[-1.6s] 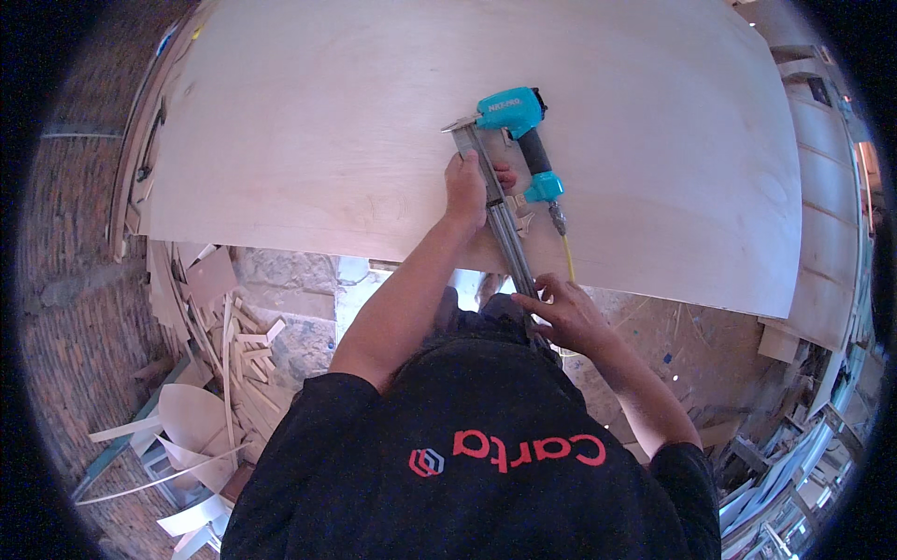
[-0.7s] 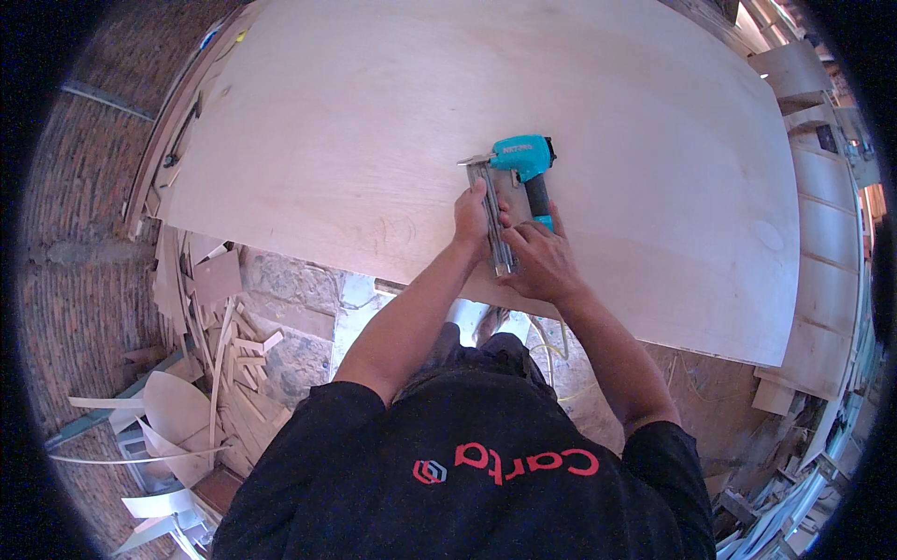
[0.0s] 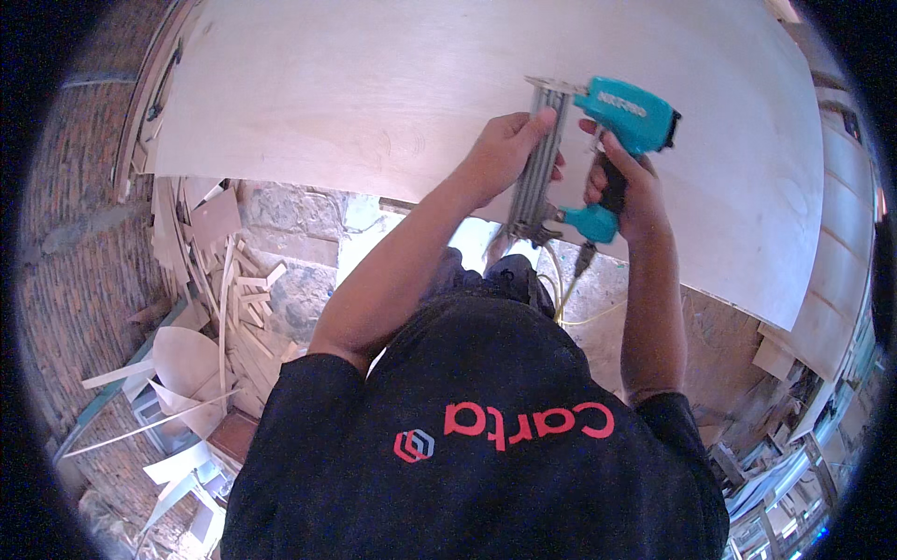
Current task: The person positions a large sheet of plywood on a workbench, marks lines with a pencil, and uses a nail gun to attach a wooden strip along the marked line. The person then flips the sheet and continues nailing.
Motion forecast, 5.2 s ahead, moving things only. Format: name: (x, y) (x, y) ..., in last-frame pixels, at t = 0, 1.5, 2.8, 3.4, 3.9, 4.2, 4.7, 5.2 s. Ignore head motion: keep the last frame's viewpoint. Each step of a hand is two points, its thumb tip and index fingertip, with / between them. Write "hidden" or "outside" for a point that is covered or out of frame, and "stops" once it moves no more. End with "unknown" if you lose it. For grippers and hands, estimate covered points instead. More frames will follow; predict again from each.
teal pneumatic nail gun: (611, 137) (526, 223) (467, 204) (450, 197) (439, 190) (410, 174) (401, 173) (381, 165)
left hand: (544, 117)/(542, 129) (394, 194)/(413, 183) (341, 182)/(351, 194) stops
right hand: (609, 136)/(586, 128) (498, 219)/(511, 240) (439, 206)/(457, 222) (425, 201)/(442, 222) (412, 199)/(431, 215) (384, 189)/(406, 200) (380, 189)/(401, 196) (357, 184)/(383, 183)

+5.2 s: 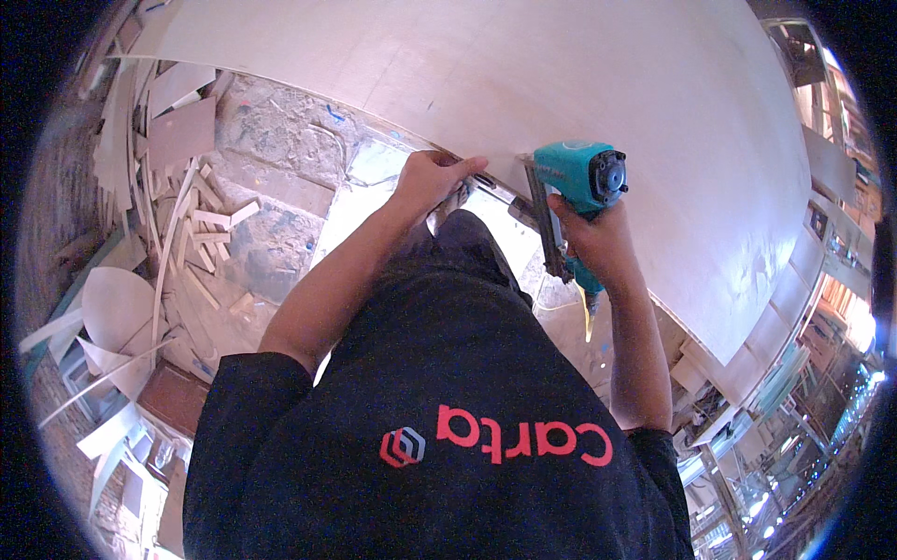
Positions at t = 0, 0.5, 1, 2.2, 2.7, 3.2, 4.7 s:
teal pneumatic nail gun: (576, 190) (554, 168) (551, 176) (437, 96) (425, 101) (415, 97) (344, 63)
left hand: (483, 164)/(464, 174) (478, 162)/(457, 166) (315, 100)/(316, 120) (318, 91)/(311, 108) (333, 104)/(326, 108) (326, 102)/(328, 102) (272, 81)/(275, 91)
right hand: (549, 199)/(556, 201) (528, 182)/(536, 184) (521, 184)/(534, 196) (406, 110)/(429, 118) (396, 117)/(416, 115) (384, 111)/(405, 118) (314, 84)/(337, 80)

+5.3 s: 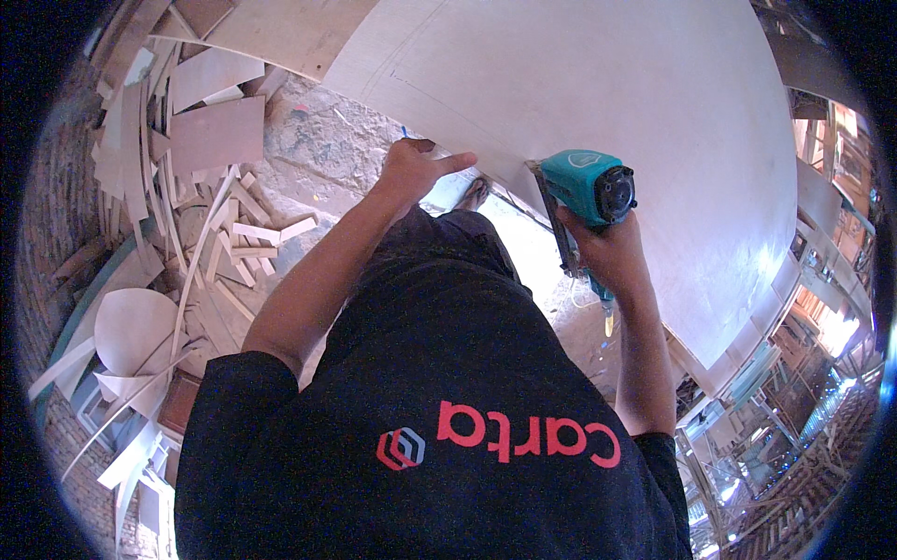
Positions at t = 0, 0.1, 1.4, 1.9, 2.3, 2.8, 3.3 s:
teal pneumatic nail gun: (586, 200) (586, 199) (550, 142) (517, 120) (529, 143) (600, 208) (625, 272)
left hand: (474, 161)/(456, 156) (473, 161)/(453, 151) (487, 165)/(466, 149) (482, 163)/(459, 143) (477, 157)/(452, 148) (438, 160)/(412, 158) (512, 170)/(517, 133)
right hand: (562, 212)/(569, 201) (562, 211)/(570, 200) (524, 155)/(535, 166) (498, 137)/(518, 143) (518, 172)/(524, 163) (585, 233)/(604, 201) (610, 296)/(632, 269)

